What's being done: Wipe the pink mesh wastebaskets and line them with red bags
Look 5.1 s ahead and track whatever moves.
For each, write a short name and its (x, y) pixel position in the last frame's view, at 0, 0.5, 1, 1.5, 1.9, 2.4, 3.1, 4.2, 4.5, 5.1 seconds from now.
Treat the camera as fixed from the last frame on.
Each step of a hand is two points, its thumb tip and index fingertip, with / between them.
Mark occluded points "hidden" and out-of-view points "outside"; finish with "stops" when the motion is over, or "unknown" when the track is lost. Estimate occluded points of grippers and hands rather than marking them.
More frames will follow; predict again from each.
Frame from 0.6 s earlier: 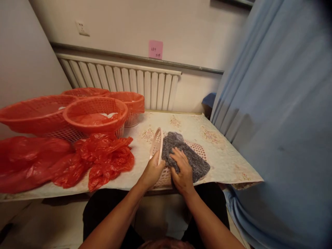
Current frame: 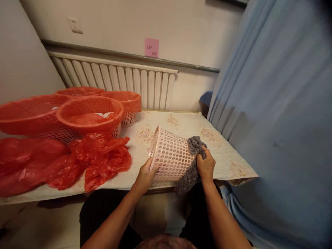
pink mesh wastebasket: (174, 155) (173, 154) (167, 145) (165, 149) (165, 150) (166, 150) (176, 147) (187, 162) (185, 164) (179, 162)
gray cleaning cloth: (193, 160) (178, 155) (180, 149) (171, 148) (177, 153) (181, 147) (207, 155) (172, 137) (177, 139) (197, 159)
left hand: (159, 165)/(160, 158) (160, 153)/(162, 146) (162, 167)/(164, 162) (164, 166)/(167, 157) (164, 172)/(168, 166) (168, 178)/(175, 170) (151, 149)/(143, 137) (167, 144)/(172, 140) (163, 148)/(170, 139) (158, 159)/(163, 149)
right hand: (201, 154)/(201, 145) (167, 160)/(161, 150) (185, 145)/(184, 136) (170, 162)/(167, 152) (180, 145)/(176, 136) (184, 148)/(186, 141) (206, 151)/(212, 145) (173, 143)/(165, 133) (182, 131)/(176, 126) (208, 150)/(212, 145)

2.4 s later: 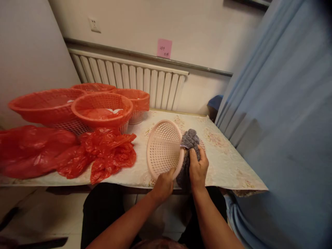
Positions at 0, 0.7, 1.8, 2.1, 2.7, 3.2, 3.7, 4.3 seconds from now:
pink mesh wastebasket: (172, 150) (182, 148) (194, 165) (192, 167) (184, 164) (178, 164) (174, 160) (170, 157)
gray cleaning cloth: (188, 149) (214, 160) (181, 138) (185, 141) (203, 163) (178, 143) (187, 153) (186, 170)
left hand: (172, 179)/(180, 172) (157, 148)/(150, 135) (175, 145)/(179, 141) (170, 148)/(178, 140) (164, 158)/(170, 149) (159, 150)/(161, 148) (158, 166)/(161, 167) (150, 172)/(148, 174)
right hand: (192, 150)/(193, 143) (214, 156)/(220, 150) (181, 144)/(174, 133) (191, 133)/(184, 127) (215, 155)/(219, 150) (184, 142)/(179, 135) (194, 155)/(191, 147) (198, 163)/(201, 161)

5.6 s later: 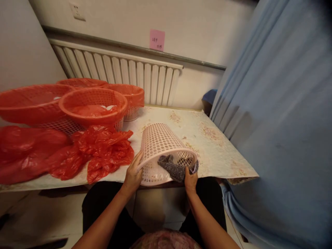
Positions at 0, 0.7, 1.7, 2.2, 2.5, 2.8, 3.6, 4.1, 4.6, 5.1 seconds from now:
pink mesh wastebasket: (164, 153) (160, 152) (169, 150) (166, 150) (166, 148) (165, 148) (162, 148) (165, 148) stops
gray cleaning cloth: (178, 169) (171, 147) (167, 142) (171, 142) (177, 142) (186, 145) (186, 146) (175, 143) (183, 141) (176, 166)
left hand: (141, 166)/(144, 151) (148, 160)/(156, 143) (155, 151)/(161, 138) (151, 156)/(158, 141) (151, 157)/(158, 142) (148, 158)/(155, 143) (142, 159)/(141, 150) (153, 151)/(159, 139) (149, 153)/(155, 141) (144, 156)/(148, 144)
right hand: (188, 165)/(193, 162) (180, 144)/(175, 136) (173, 141)/(168, 137) (178, 142)/(173, 137) (184, 143)/(181, 136) (192, 146)/(192, 138) (191, 148)/(191, 141) (183, 140)/(178, 134) (189, 142)/(188, 136) (187, 162)/(190, 160)

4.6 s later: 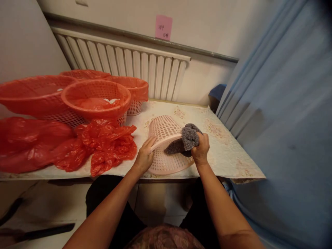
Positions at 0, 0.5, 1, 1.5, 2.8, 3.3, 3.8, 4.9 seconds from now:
pink mesh wastebasket: (169, 143) (169, 145) (169, 148) (174, 147) (175, 147) (174, 145) (172, 147) (182, 144)
gray cleaning cloth: (187, 139) (179, 163) (187, 139) (185, 165) (170, 160) (172, 162) (181, 168) (185, 179)
left hand: (151, 150)/(158, 137) (146, 152)/(151, 140) (151, 155)/(155, 140) (149, 158)/(155, 143) (153, 169)/(153, 155) (154, 173)/(153, 161) (152, 167)/(149, 161) unknown
right hand: (194, 140)/(194, 133) (190, 160)/(194, 158) (195, 143)/(191, 135) (195, 161)/(196, 158) (177, 166)/(169, 160) (171, 173)/(164, 163) (190, 174)/(187, 161) (194, 179)/(191, 159)

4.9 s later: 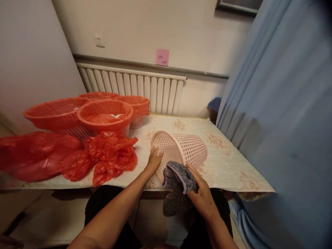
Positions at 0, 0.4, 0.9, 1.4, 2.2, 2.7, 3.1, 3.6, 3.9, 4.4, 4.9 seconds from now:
gray cleaning cloth: (178, 185) (179, 189) (199, 155) (180, 157) (195, 159) (178, 159) (179, 166) (191, 169) (190, 164) (177, 163) (196, 163)
right hand: (187, 186)/(184, 166) (183, 189)/(181, 168) (208, 151)/(214, 143) (183, 156)/(179, 147) (204, 154)/(201, 146) (173, 157)/(169, 139) (184, 145)/(179, 136) (199, 152)/(196, 142) (195, 157)/(190, 144) (183, 150)/(176, 141) (201, 159)/(198, 149)

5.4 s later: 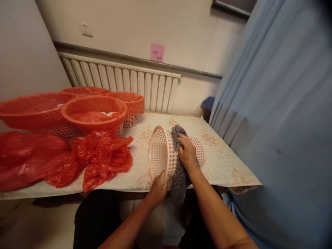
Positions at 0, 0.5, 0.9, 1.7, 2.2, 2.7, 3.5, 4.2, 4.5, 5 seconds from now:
gray cleaning cloth: (179, 164) (193, 166) (188, 159) (194, 167) (186, 154) (177, 161) (184, 144) (184, 145) (184, 148) (184, 151)
left hand: (169, 177)/(172, 173) (176, 169)/(177, 163) (173, 167)/(176, 161) (172, 174)/(176, 169) (170, 172)/(174, 165) (170, 171)/(173, 165) (174, 175)/(177, 172) (177, 173)/(179, 171) (179, 175)/(180, 170) (177, 165)/(180, 154)
right hand: (182, 148)/(176, 139) (199, 153)/(195, 145) (190, 167)/(187, 156) (199, 148)/(196, 141) (188, 162)/(185, 150) (181, 147)/(175, 137) (188, 151)/(183, 140) (188, 152)/(182, 142) (189, 154)/(183, 143) (188, 155)/(183, 144)

